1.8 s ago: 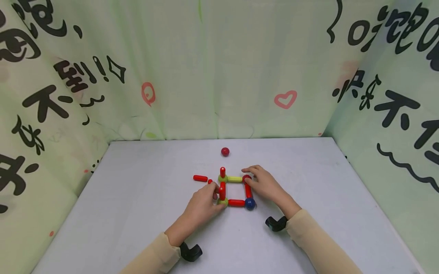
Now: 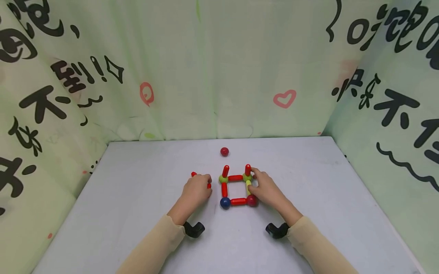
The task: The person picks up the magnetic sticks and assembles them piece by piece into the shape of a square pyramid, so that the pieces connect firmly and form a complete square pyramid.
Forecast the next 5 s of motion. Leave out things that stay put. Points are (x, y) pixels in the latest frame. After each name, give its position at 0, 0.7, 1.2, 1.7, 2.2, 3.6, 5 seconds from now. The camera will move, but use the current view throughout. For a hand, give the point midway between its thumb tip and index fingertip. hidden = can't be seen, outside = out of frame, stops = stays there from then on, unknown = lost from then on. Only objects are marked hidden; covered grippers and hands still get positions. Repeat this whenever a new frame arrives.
square frame of magnetic sticks and balls: (237, 190) (235, 189) (235, 189) (236, 189) (236, 189) (230, 187) (229, 185)
red magnetic stick: (209, 185) (207, 185) (215, 188) (221, 188) (222, 191) (218, 169) (217, 166)
red magnetic stick: (195, 175) (195, 175) (195, 175) (195, 175) (195, 175) hidden (217, 188)
left hand: (217, 186) (217, 185) (225, 188) (230, 189) (228, 199) (210, 169) (226, 186)
right hand: (255, 177) (254, 178) (254, 178) (254, 178) (255, 174) (250, 192) (247, 188)

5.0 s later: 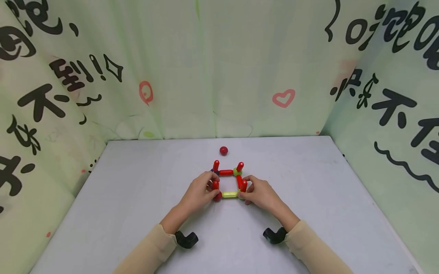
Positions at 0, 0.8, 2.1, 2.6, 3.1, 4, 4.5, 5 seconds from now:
red magnetic stick: (216, 165) (216, 165) (216, 166) (220, 171) (221, 175) stops
red magnetic ball: (224, 151) (224, 151) (224, 151) (224, 151) (224, 151) (224, 151) (218, 158) (222, 163)
left hand: (225, 185) (224, 186) (220, 164) (225, 169) (225, 173) (229, 154) (227, 155) (230, 162)
right hand: (246, 187) (245, 188) (246, 167) (240, 169) (237, 174) (240, 179) stops

